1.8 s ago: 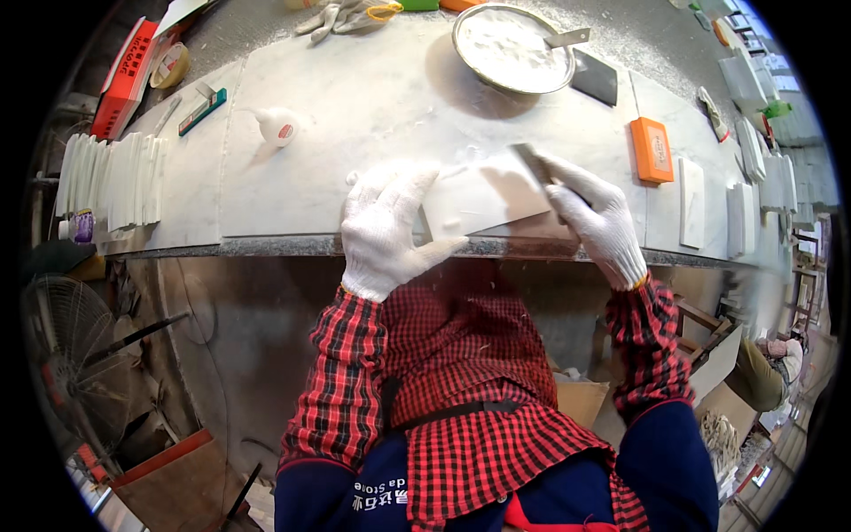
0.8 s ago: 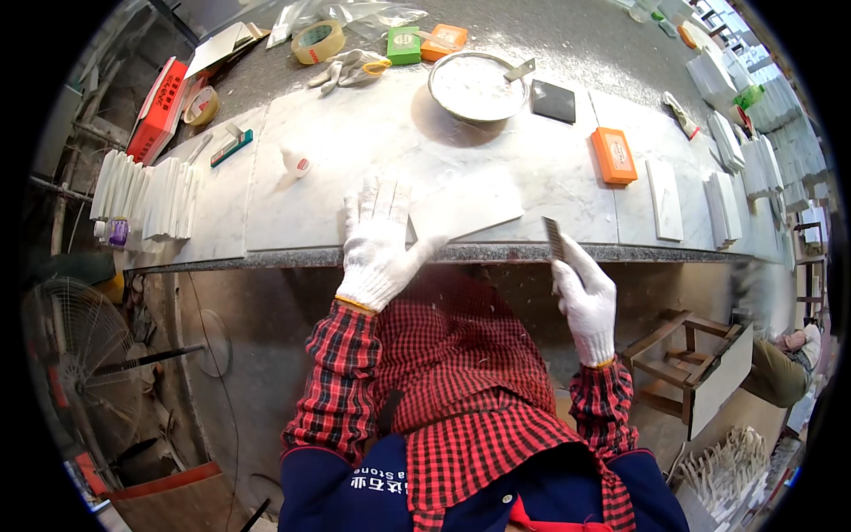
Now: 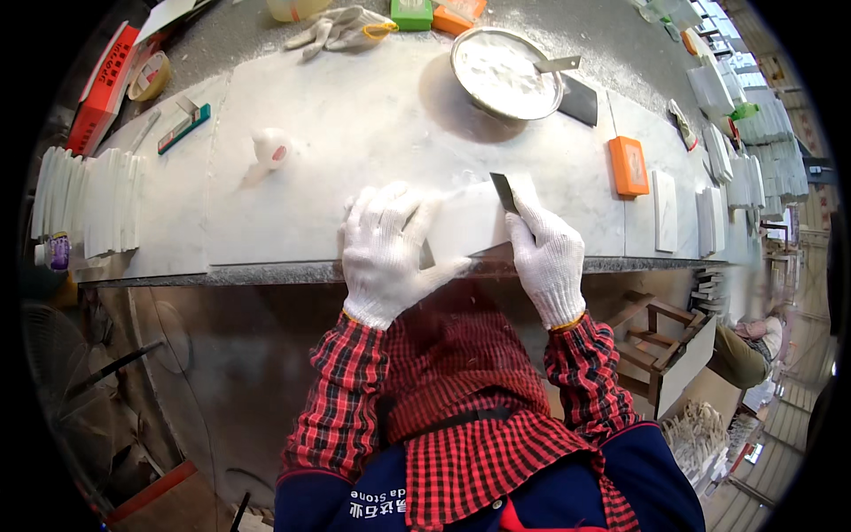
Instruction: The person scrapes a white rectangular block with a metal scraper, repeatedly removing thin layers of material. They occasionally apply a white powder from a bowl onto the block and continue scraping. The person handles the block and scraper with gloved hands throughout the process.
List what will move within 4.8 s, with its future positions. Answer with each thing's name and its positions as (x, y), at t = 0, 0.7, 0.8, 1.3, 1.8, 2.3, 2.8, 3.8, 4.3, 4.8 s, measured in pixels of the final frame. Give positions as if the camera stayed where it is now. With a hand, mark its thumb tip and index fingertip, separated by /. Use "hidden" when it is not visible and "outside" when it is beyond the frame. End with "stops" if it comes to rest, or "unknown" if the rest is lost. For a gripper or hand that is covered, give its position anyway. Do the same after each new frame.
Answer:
metal scraper blade: (505, 194) (543, 210) (539, 205) (532, 217) (547, 201) (525, 198) (598, 196) (600, 189) (591, 186) (582, 180)
left hand: (459, 256)/(432, 196) (468, 260)/(429, 196) (469, 260)/(430, 196) (471, 259)/(435, 196) (473, 260)/(439, 200) (469, 259)/(438, 200) (523, 332)/(545, 279) (535, 302)/(539, 238) (529, 300)/(540, 237) (548, 295)/(555, 232)
right hand: (507, 213)/(506, 183) (551, 235)/(556, 212) (544, 227)/(551, 202) (542, 236)/(542, 210) (550, 221)/(556, 198) (541, 215)/(544, 190) (597, 218)/(603, 197) (599, 210)/(605, 192) (590, 208)/(596, 189) (584, 202)/(589, 181)

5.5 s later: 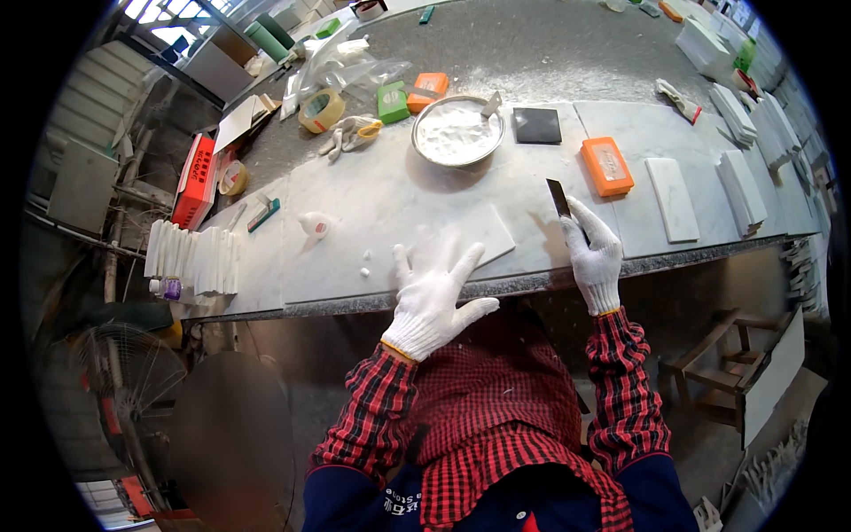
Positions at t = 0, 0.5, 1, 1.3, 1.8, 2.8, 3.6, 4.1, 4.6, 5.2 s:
metal scraper blade: (560, 199) (563, 196) (564, 194) (564, 194) (540, 201) (471, 178) (478, 179) (481, 179) (484, 201) (474, 231)
left hand: (493, 301)/(475, 243) (490, 295)/(467, 240) (491, 303)/(476, 249) (491, 297)/(474, 244) (488, 295)/(469, 241) (474, 220)/(469, 191) (461, 228)/(454, 196) (469, 213)/(460, 184) (446, 297)/(412, 239) (450, 291)/(413, 238)
right hand: (565, 220)/(570, 199) (568, 218)/(573, 197) (569, 217)/(574, 195) (569, 218)/(574, 197) (555, 214)/(552, 200) (481, 178)/(496, 192) (485, 176)/(492, 188) (485, 176)/(487, 183) (502, 205)/(502, 203) (497, 237)/(493, 226)

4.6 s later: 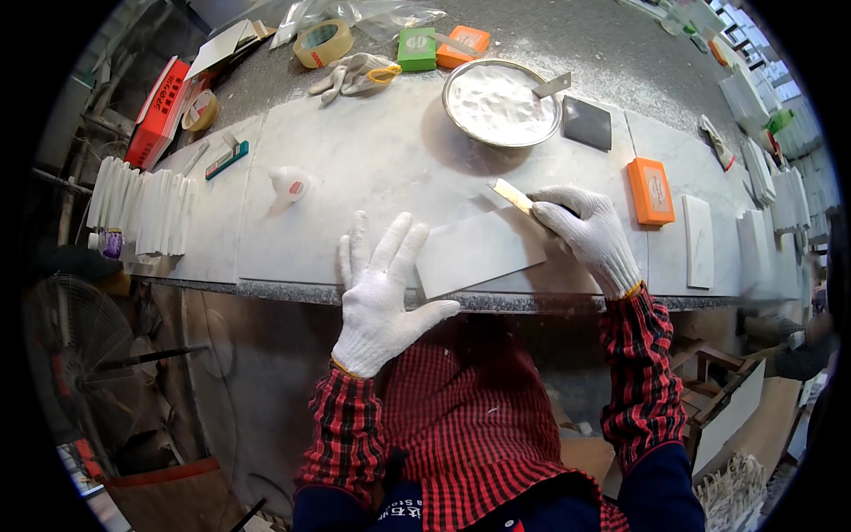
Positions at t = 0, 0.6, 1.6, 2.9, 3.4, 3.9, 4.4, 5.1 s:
metal scraper blade: (513, 197) (498, 232) (490, 241) (524, 216) (553, 194) stops
small white squeeze bottle: (291, 184) (291, 184) (291, 184) (289, 183) (398, 289) (435, 296) (431, 283) (432, 281)
left hand: (447, 304)/(419, 227) (450, 296)/(419, 225) (460, 290)/(424, 225) (310, 181)/(277, 172) (405, 300)/(401, 276) (426, 282)/(436, 293) (417, 263)/(432, 288) (416, 258)/(428, 284)
right hand: (538, 208)/(532, 203) (525, 246)/(523, 230) (508, 270)/(507, 245) (550, 243)/(541, 213) (561, 220)/(569, 189) (558, 222)/(566, 189) stops

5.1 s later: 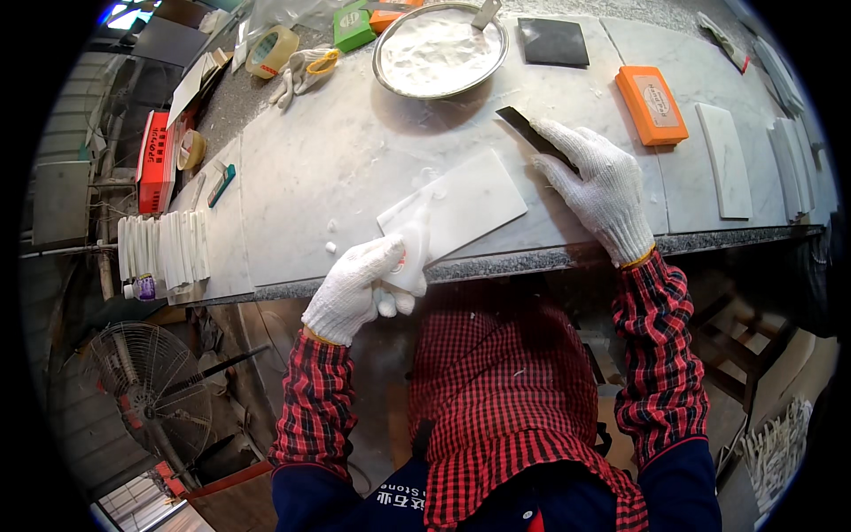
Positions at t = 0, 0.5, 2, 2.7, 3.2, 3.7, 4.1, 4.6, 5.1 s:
metal scraper blade: (523, 129) (523, 128) (525, 128) (527, 128) (534, 130) (535, 130) (529, 129) (503, 123) (482, 119)
small white squeeze bottle: (408, 255) (408, 255) (411, 255) (298, 189) (295, 187) (296, 186) (280, 192) stops
left hand: (391, 234)/(416, 256) (390, 234)/(416, 256) (394, 233)/(422, 256) (305, 195)/(304, 174) (307, 185)/(277, 173) (313, 188)/(280, 173) (329, 221)/(288, 192) (391, 86)/(381, 74) (396, 135)/(361, 81)
right hand: (537, 160)/(540, 121) (535, 160)/(538, 121) (541, 158)/(543, 119) (544, 157)/(544, 118) (549, 157)/(550, 121) (547, 155)/(545, 118) (542, 161)/(545, 125) (530, 147)/(517, 119) (495, 137)/(488, 113)

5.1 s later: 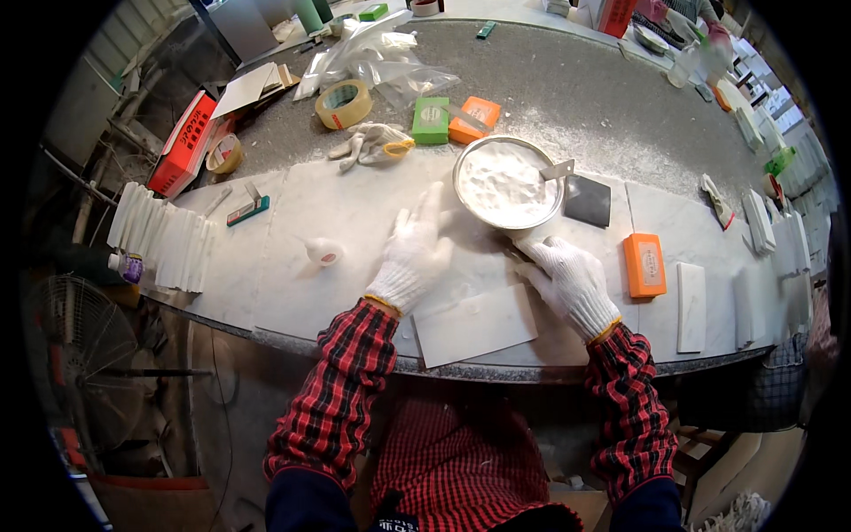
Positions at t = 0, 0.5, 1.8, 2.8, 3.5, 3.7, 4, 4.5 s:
white rectangular stone block: (475, 326) (475, 326) (476, 322) (480, 322) (514, 224) (503, 289) (503, 338) (502, 336)
metal scraper blade: (515, 250) (514, 246) (510, 292) (552, 269) (577, 190) (574, 266) (564, 296) (537, 338)
left hand: (438, 239)/(424, 178) (456, 251)/(432, 185) (453, 354)/(425, 288) (451, 361)/(440, 293) (489, 261)/(461, 166) (473, 328)/(456, 238) (476, 370)/(468, 312) (482, 375)/(454, 322)
right hand: (521, 268)/(520, 246) (512, 260)/(514, 243) (532, 316)/(527, 289) (556, 298)/(566, 270) (584, 217)/(590, 195) (566, 286)/(574, 260) (562, 331)/(575, 303) (547, 367)/(555, 339)

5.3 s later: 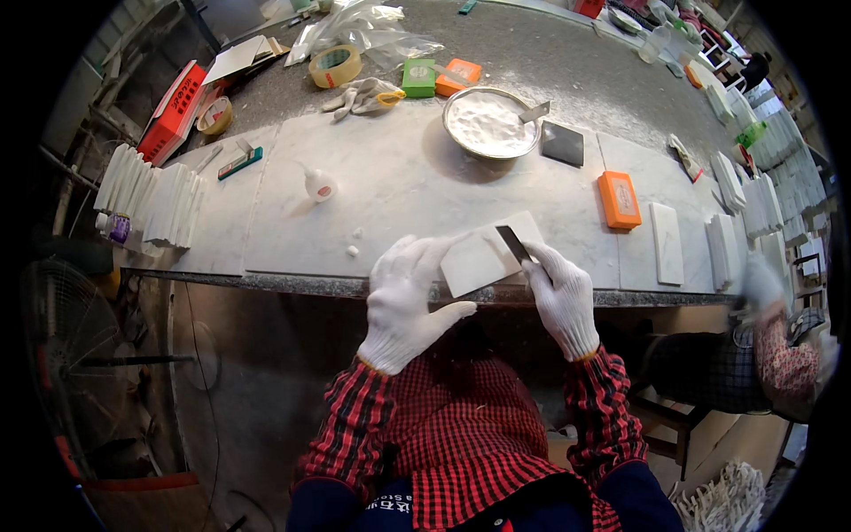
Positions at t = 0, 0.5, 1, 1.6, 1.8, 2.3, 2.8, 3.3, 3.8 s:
white rectangular stone block: (488, 254) (488, 255) (488, 256) (486, 257) (486, 257) (497, 250) (460, 234) (465, 238) (457, 240)
metal scraper blade: (515, 245) (498, 236) (496, 240) (495, 242) (498, 250) (601, 277) (577, 301) (514, 291) (488, 236)
left hand: (461, 301)/(444, 243) (471, 295)/(447, 233) (469, 294)/(447, 237) (467, 297)/(445, 238) (468, 299)/(447, 240) (493, 321)/(483, 252) (499, 290)/(505, 237) (460, 265)/(400, 200) (428, 291)/(394, 237)
right hand: (527, 266)/(526, 245) (513, 256)/(509, 233) (516, 257)/(501, 233) (525, 255)/(501, 233) (530, 258)/(505, 239) (601, 300)/(603, 276) (579, 325)/(581, 298) (519, 321)/(521, 285) (495, 260)/(496, 230)

